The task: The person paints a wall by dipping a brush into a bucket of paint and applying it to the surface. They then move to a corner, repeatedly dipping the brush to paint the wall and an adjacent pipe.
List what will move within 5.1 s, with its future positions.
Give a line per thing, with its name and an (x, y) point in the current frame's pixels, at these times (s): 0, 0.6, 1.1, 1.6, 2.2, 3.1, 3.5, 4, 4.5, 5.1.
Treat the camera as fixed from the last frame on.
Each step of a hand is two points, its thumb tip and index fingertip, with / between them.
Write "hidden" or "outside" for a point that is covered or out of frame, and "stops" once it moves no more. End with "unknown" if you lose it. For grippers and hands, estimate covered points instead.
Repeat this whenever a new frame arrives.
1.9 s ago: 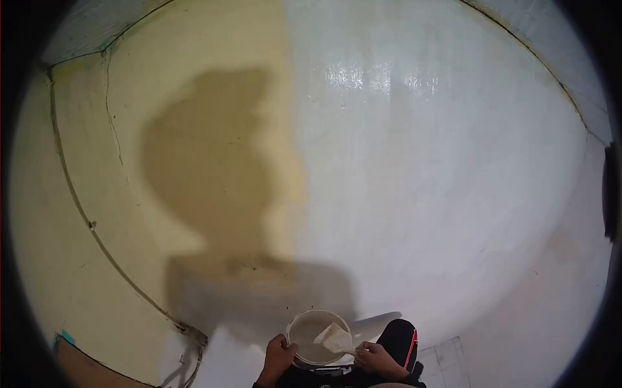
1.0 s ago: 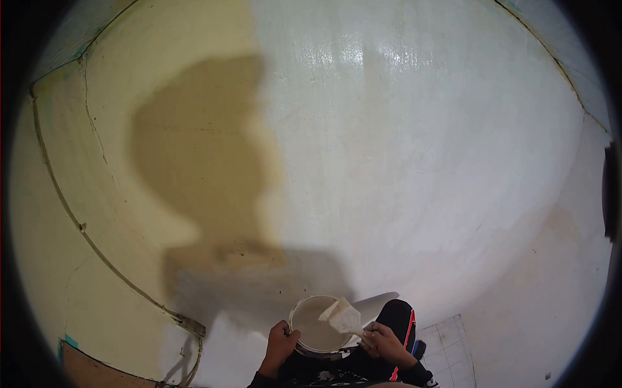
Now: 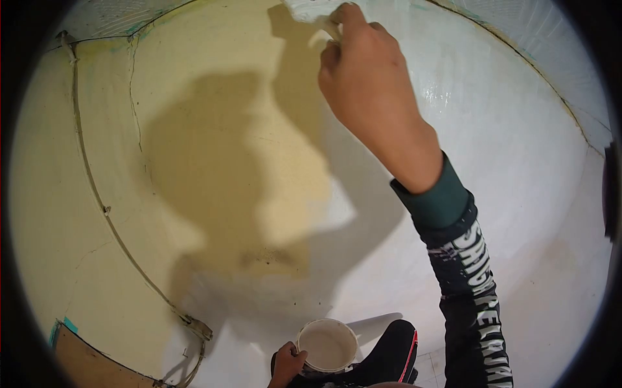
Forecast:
white paint bucket: (327, 346) (321, 347) (321, 347) (321, 347) (318, 349) (319, 350) (318, 350) (319, 351) (315, 349) (313, 349)
wide white paintbrush: (319, 12) (308, 68) (313, 6) (300, 6) (302, 45) (319, 58) (310, 168) (322, 264) (321, 148) (326, 240)
left hand: (305, 354)/(295, 358) (295, 353)/(289, 356) (297, 352)/(289, 356) (296, 352)/(289, 355) (297, 356)/(287, 359) (298, 357)/(289, 360) (296, 357)/(287, 360) (298, 358)/(288, 360) (293, 358)/(284, 361) (292, 357)/(286, 360)
right hand: (345, 53)/(353, 26) (320, 118)/(324, 95) (312, 32)/(317, 20) (314, 42)/(317, 30) (319, 98)/(320, 82) (344, 105)/(343, 88) (321, 217)/(320, 187) (332, 285)/(332, 278) (357, 168)/(351, 164) (331, 277)/(332, 253)

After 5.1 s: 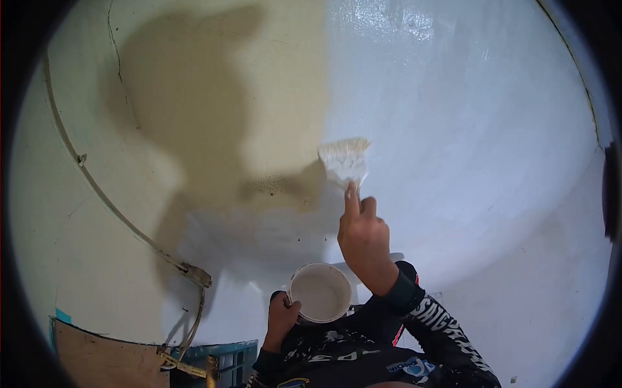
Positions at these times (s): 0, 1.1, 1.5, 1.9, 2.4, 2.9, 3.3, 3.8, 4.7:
wide white paintbrush: (347, 168) (336, 224) (339, 208) (364, 120) (332, 229) (377, 193) (438, 75) (392, 173) (423, 63)
right hand: (351, 213)/(354, 185) (338, 259)/(341, 235) (349, 225)/(351, 222) (380, 168)/(377, 146) (335, 261)/(337, 240) (389, 210)/(390, 202) (457, 118)/(455, 103) (389, 220)/(397, 192) (426, 117)/(432, 84)

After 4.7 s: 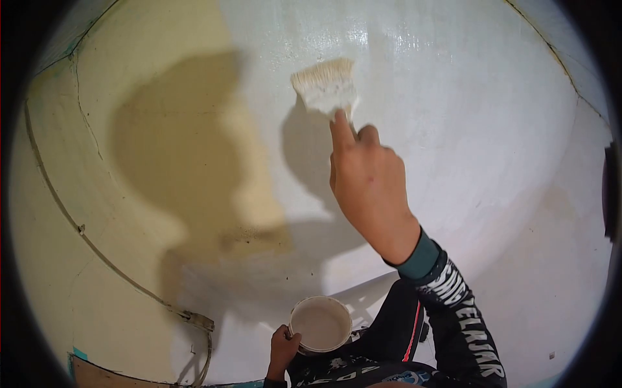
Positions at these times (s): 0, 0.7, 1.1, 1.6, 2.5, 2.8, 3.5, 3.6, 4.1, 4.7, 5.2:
white paint bucket: (320, 325) (320, 324) (320, 324) (321, 323) (333, 321) (329, 323) (325, 321) (324, 321) (323, 321) (329, 324) (328, 323)
wide white paintbrush: (329, 95) (342, 74) (342, 84) (340, 78) (364, 312) (361, 310) (351, 310) (351, 310) (350, 312) (338, 317) (316, 318)
left hand: (298, 335)/(290, 339) (299, 335)/(291, 339) (298, 335)/(290, 339) (299, 332)/(291, 336) (312, 327)/(302, 332) (306, 331)/(296, 335) (303, 329)/(298, 332) (302, 330)/(297, 331) (302, 330)/(296, 333) (311, 335)/(303, 336) (310, 333)/(303, 334)
right hand: (346, 148)/(343, 113) (359, 112)/(360, 105) (359, 124)/(358, 114) (356, 141)/(354, 100) (374, 327)/(371, 318) (371, 321)/(367, 313) (362, 321)/(359, 313) (363, 320)/(359, 312) (362, 321)/(358, 314) (356, 321)/(351, 315) (323, 327)/(314, 321)

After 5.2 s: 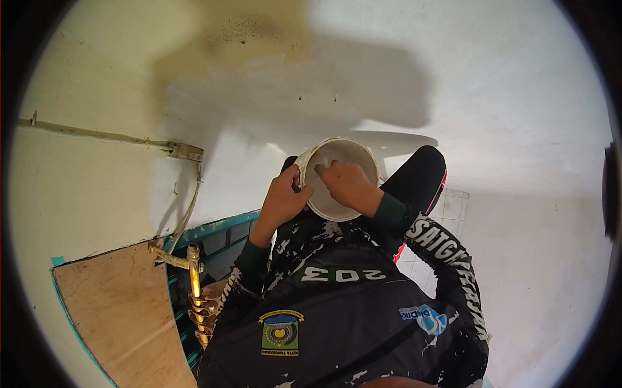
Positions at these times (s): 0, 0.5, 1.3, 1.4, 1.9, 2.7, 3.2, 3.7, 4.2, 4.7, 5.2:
white paint bucket: (337, 179) (337, 180) (339, 182) (338, 182) (338, 183) (335, 177) (333, 178) (328, 185) (322, 185) (314, 184) (314, 184)
wide white paintbrush: (325, 164) (331, 168) (334, 159) (333, 158) (320, 168) (370, 168) (368, 168) hidden hidden hidden hidden
left hand: (309, 187)/(300, 186) (308, 186)/(299, 186) (309, 190)/(302, 187) (310, 189)/(303, 186) (304, 190)/(301, 185) (303, 186)/(299, 181) (300, 185)/(297, 180) (297, 192)/(285, 189) (293, 194)/(282, 190) (281, 185)/(275, 185) (283, 188)/(274, 190)
right hand: (329, 180)/(321, 169) (341, 186)/(340, 180) (337, 178)/(340, 167) (335, 179)/(338, 167) (323, 186)/(316, 180) (398, 186)/(387, 187) (392, 196)/(377, 190) unknown

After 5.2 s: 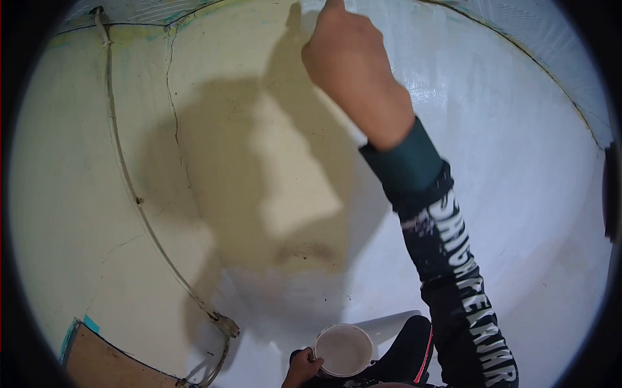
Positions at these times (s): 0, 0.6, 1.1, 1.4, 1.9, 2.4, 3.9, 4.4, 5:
wide white paintbrush: (316, 6) (330, 181) (341, 83) (339, 231) (347, 103) (345, 265) (350, 287) (376, 169) (343, 282)
right hand: (331, 35)/(334, 20) (344, 226)/(346, 193) (345, 128)/(347, 107) (343, 274)/(347, 244) (357, 154)/(357, 121) (355, 292)/(357, 268) (353, 310)/(356, 295) (387, 195)/(389, 184) (347, 310)/(348, 287)

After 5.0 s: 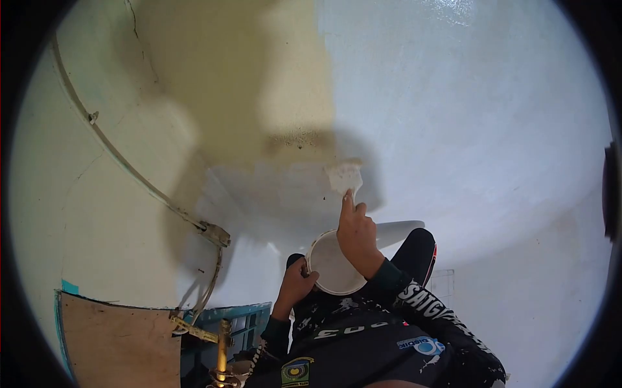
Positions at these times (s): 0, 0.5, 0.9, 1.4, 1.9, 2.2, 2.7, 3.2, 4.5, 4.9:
wide white paintbrush: (346, 180) (341, 168) (346, 71) (331, 190) (331, 201) (329, 195) (312, 133) (321, 145) (332, 98) (329, 193)
left hand: (315, 274)/(307, 272) (318, 273)/(312, 267) (316, 275)/(307, 273) (309, 277)/(304, 273) (308, 269)/(306, 265) stops
right hand: (349, 216)/(352, 188) (348, 189)/(352, 183) (358, 124)/(360, 95) (331, 220)/(335, 201) (347, 225)/(343, 220) (325, 218)/(325, 217) (304, 152)/(309, 158) (319, 168)/(320, 175) (325, 127)/(330, 136) (325, 208)/(329, 214)

